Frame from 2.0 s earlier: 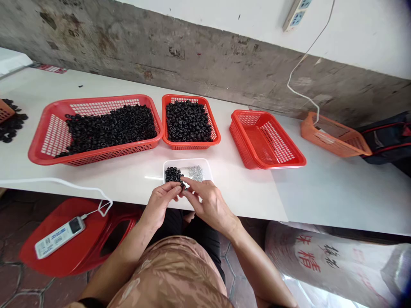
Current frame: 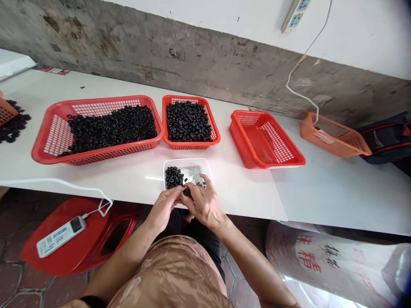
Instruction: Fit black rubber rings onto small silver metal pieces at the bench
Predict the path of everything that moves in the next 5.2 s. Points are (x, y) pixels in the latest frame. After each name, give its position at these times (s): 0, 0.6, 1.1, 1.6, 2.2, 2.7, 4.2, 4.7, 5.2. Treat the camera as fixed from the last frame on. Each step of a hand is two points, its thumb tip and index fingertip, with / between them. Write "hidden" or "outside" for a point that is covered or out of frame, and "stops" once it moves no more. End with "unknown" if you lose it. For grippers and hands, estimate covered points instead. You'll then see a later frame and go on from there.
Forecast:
black rubber ring: (186, 192) (188, 194) (189, 195) (199, 167) hidden hidden hidden hidden hidden
left hand: (184, 186)/(189, 196) (189, 193)/(192, 199) (192, 197)/(196, 203) (179, 190)/(181, 189) (177, 189)/(180, 188) (172, 188)/(176, 188) (171, 182)/(171, 176) (171, 183)/(172, 178) (172, 182)/(173, 171)
right hand: (185, 193)/(182, 187) (185, 196)/(182, 183) (185, 200)/(181, 185) (196, 171)/(195, 171) (209, 151)/(207, 156) (198, 163)/(194, 162) (181, 172)/(180, 174) (176, 170)/(176, 170) (174, 172)/(175, 176)

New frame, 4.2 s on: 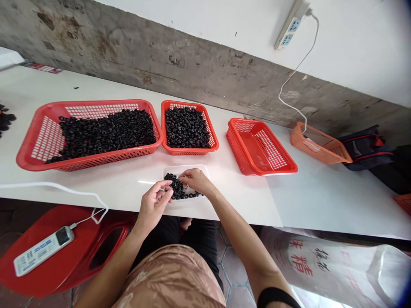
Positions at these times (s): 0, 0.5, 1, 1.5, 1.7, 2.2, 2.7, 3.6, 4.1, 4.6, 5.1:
black rubber ring: hidden hidden (174, 180) (170, 190) (171, 192) (172, 191) (175, 191) (182, 225) (167, 227) (149, 204) (152, 199)
left hand: (172, 191)/(171, 183) (172, 191)/(172, 185) (172, 191)/(173, 178) (170, 189)/(170, 187) (171, 192)/(171, 187) (172, 192)/(172, 186) (175, 192)/(173, 184) (183, 224)/(185, 221) (169, 225)/(168, 222) (150, 202)/(149, 200) (152, 197)/(153, 197)
right hand: (181, 179)/(179, 181) (175, 177)/(175, 177) (175, 180)/(175, 184) (190, 185)/(187, 186) (191, 187)/(188, 188) (188, 186)/(187, 186) (179, 193)/(181, 194) (184, 224)/(184, 215) (204, 213)/(200, 213) (217, 191)/(215, 191) (188, 184)/(187, 183)

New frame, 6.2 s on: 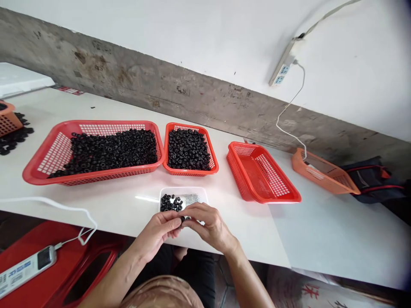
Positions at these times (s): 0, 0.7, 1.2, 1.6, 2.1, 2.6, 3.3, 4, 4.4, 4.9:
black rubber ring: (182, 220) (181, 221) (180, 219) (178, 214) (173, 213) (175, 212) (177, 212) (175, 214) stops
left hand: (182, 220)/(184, 223) (181, 221)/(183, 221) (180, 217)/(182, 221) (176, 215)/(178, 218) (174, 214)/(174, 206) (175, 216)/(176, 209) (178, 214)/(176, 210) (176, 216)/(179, 213) (174, 218)/(178, 213) (172, 217)/(173, 214)
right hand: (185, 222)/(177, 216) (186, 221)/(175, 219) (184, 221)/(179, 220) (183, 217)/(176, 214) (183, 213)/(178, 215) (181, 213)/(176, 216) (179, 216)/(176, 208) (171, 220)/(171, 207) (176, 215)/(168, 211) (170, 222)/(168, 208)

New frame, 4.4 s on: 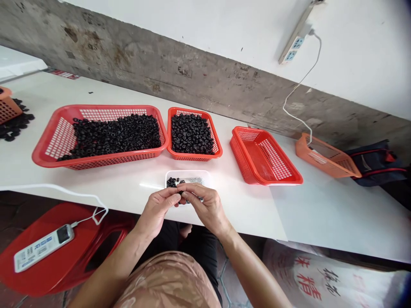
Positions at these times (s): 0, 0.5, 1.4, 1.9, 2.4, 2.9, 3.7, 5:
black rubber ring: (180, 193) (179, 193) (180, 197) (183, 197) (184, 202) (187, 202) hidden hidden
left hand: (181, 195)/(185, 192) (180, 195)/(180, 192) (181, 197)/(181, 199) (182, 196)/(185, 205) (187, 205)/(188, 201) (189, 203)/(189, 212) (158, 185)/(157, 181) (163, 187)/(163, 184)
right hand: (183, 192)/(176, 189) (178, 199)/(176, 186) (177, 200)/(177, 190) (178, 204)/(176, 196) (181, 206)/(178, 194) (185, 208)/(181, 194) (209, 145)/(207, 139) (188, 190)/(184, 189)

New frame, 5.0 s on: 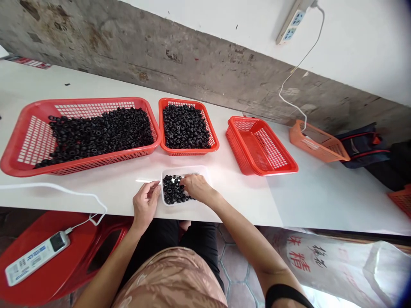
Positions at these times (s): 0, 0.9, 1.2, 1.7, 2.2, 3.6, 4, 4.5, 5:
black rubber ring: hidden (164, 189) (173, 190) (182, 183) (192, 184) (184, 187) (179, 188) (179, 191) (171, 188)
left hand: (159, 187)/(159, 184) (163, 186)/(168, 192) (172, 191)/(174, 187) (183, 186)/(185, 181) (189, 186)/(193, 184) (186, 189)/(186, 182) (184, 191)/(182, 178) (181, 195)/(178, 179) (171, 190)/(170, 185)
right hand: (186, 188)/(181, 187) (193, 175)/(191, 176) (187, 176)/(188, 177) (190, 179)/(189, 185) (193, 186)/(193, 190) (195, 186)/(192, 187) (192, 189)/(188, 189) (188, 198)/(177, 188) (192, 178)/(188, 178)

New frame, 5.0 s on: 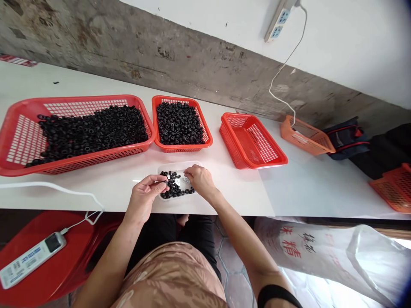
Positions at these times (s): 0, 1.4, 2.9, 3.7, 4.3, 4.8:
black rubber ring: (166, 182) (183, 189) (180, 187) (179, 186) (177, 187) (180, 190)
left hand: (167, 184)/(165, 180) (183, 189)/(182, 188) (181, 190)/(178, 179) (180, 185)/(181, 184) (178, 188)/(176, 192) (182, 193)/(186, 195)
right hand: (188, 174)/(183, 173) (187, 190)/(178, 186) (186, 187)/(185, 193) (178, 189)/(177, 179) (171, 192)/(174, 188) (173, 201)/(178, 192)

